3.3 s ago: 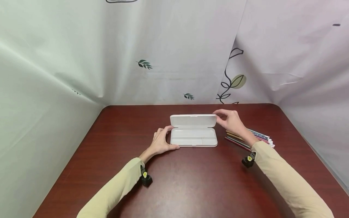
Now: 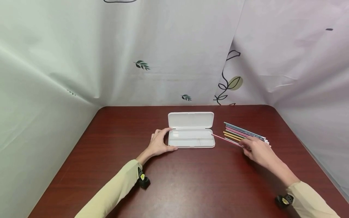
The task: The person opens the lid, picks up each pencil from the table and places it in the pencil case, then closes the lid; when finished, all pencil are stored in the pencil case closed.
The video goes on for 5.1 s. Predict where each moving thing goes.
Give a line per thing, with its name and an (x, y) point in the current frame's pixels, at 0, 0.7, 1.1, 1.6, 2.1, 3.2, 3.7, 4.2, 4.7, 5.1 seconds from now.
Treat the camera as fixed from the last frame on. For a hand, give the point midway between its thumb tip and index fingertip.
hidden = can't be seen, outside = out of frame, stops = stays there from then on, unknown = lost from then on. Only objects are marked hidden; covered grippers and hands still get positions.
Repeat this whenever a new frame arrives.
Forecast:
red pencil: (233, 142) (195, 136) (190, 136) stops
green pencil: (249, 149) (249, 149) (249, 149) (249, 149) hidden (247, 149) (247, 149) (242, 146) (227, 141) (213, 137)
right hand: (241, 149) (204, 138) (197, 137) (197, 137) (224, 139) (259, 156) (259, 157) (254, 153) (238, 145) (224, 141)

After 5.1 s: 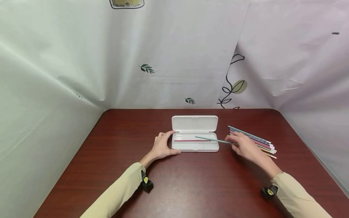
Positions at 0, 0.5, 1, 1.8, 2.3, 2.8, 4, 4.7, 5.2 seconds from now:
green pencil: (216, 140) (201, 140) (194, 141) (194, 140) (194, 140) (194, 140) (194, 140) hidden hidden
yellow pencil: (264, 153) (264, 153) (264, 153) (264, 153) (264, 153) (252, 148) (249, 147) (216, 140) (197, 141)
right hand: (228, 144) (214, 141) (207, 142) (211, 140) (250, 147) (266, 154) (260, 153) (230, 144) (212, 143)

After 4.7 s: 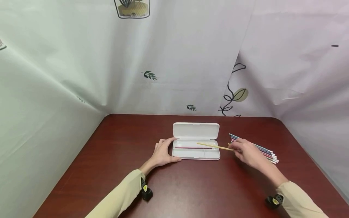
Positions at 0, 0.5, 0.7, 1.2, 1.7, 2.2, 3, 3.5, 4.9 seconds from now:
yellow pencil: (218, 147) (199, 148) (196, 147) (194, 146) stops
yellow pencil: (253, 153) (253, 153) (253, 153) (253, 153) (252, 153) (251, 152) (251, 153) (251, 152) (203, 145)
right hand: (231, 151) (213, 150) (210, 150) (206, 149) (222, 146) (261, 158) (265, 161) (264, 161) (218, 148)

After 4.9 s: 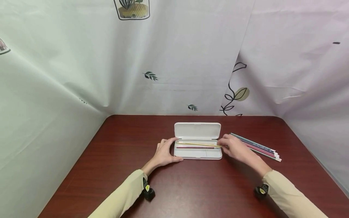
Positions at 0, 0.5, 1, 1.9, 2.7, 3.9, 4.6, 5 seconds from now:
yellow pencil: (204, 145) (198, 144) stops
green pencil: (261, 153) (261, 153) (261, 153) hidden (256, 151) (253, 150) (236, 147) (222, 146)
right hand: (219, 148) (212, 146) (209, 146) (229, 146) (270, 158) (266, 159) (248, 154) (235, 151)

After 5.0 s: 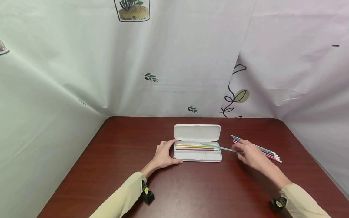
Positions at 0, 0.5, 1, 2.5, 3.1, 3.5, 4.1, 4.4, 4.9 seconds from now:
green pencil: (221, 148) (205, 146) (197, 147) stops
right hand: (235, 153) (221, 151) (213, 150) (248, 151) (270, 159) stops

